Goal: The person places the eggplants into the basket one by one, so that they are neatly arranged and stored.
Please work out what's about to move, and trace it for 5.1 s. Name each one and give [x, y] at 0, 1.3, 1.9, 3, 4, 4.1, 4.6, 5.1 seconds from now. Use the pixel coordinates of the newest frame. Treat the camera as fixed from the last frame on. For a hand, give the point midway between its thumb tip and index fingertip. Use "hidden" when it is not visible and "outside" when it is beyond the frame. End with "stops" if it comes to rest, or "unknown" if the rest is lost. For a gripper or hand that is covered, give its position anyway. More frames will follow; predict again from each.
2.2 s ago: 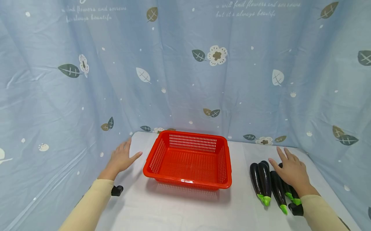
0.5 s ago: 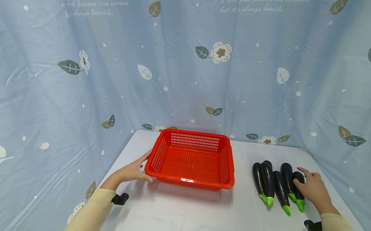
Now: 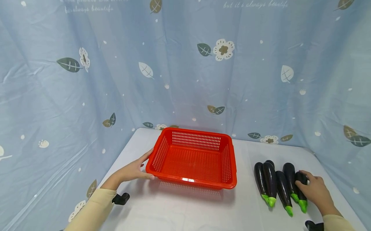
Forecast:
red plastic basket: [193, 159] hidden [200, 161] [203, 161] [206, 162] stops
purple eggplant with green stem: [301, 191] [303, 186] [299, 182] [287, 174] [279, 168] [278, 168] [271, 165] [265, 161]
right hand: [302, 180] [306, 173] [303, 169] [288, 162] [279, 157] [278, 156] [270, 152] [264, 148]

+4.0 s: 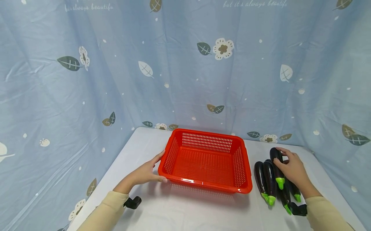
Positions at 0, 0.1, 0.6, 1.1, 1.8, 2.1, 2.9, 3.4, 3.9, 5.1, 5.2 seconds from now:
purple eggplant with green stem: [278, 167] [277, 166] [270, 163] [264, 159] [256, 154] [251, 152] [239, 148] [232, 149] [226, 151] [212, 153] [211, 153]
right hand: [278, 155] [277, 154] [269, 151] [263, 147] [254, 141] [250, 139] [237, 136] [229, 138] [222, 140] [209, 142] [207, 143]

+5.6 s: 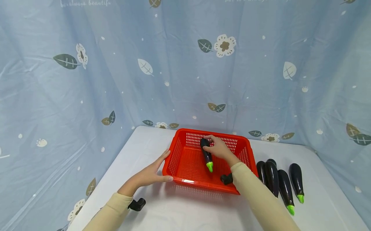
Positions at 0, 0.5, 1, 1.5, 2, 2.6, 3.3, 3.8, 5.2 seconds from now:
purple eggplant with green stem: [207, 154] [201, 155] [197, 156] [192, 159] [189, 160] stops
right hand: [203, 144] [195, 145] [191, 148] [187, 150] [186, 151] [187, 151] [191, 150] [197, 149] [213, 147]

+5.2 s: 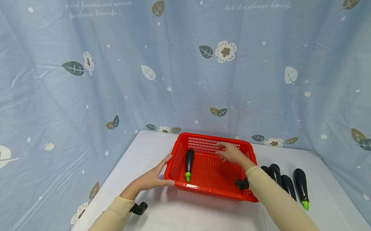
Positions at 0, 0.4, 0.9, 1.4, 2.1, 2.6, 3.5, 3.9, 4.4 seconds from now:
right hand: [214, 151] [220, 149] [225, 147] [230, 147] [240, 145] [245, 147] [257, 150] [263, 154] [271, 156]

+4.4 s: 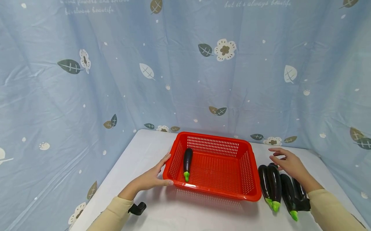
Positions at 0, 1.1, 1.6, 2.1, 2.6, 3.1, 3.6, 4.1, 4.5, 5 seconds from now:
purple eggplant with green stem: [274, 187] [274, 187] [276, 188] [275, 187] [276, 188] [276, 186] [274, 183] [273, 181] [273, 180] [273, 178]
right hand: [270, 155] [273, 167] [271, 170] [271, 171] [272, 172] [273, 170] [273, 168] [272, 168] [272, 166] [272, 163]

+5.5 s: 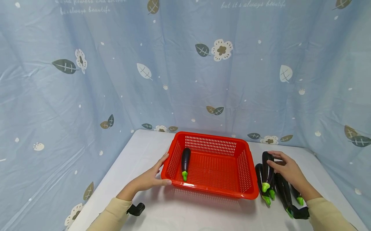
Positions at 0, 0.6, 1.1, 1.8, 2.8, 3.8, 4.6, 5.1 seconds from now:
purple eggplant with green stem: [267, 171] [265, 166] [263, 163] [255, 160] [241, 156] [229, 154] [222, 156] [218, 157]
right hand: [268, 158] [265, 153] [263, 149] [255, 146] [240, 143] [228, 140] [220, 144] [215, 145]

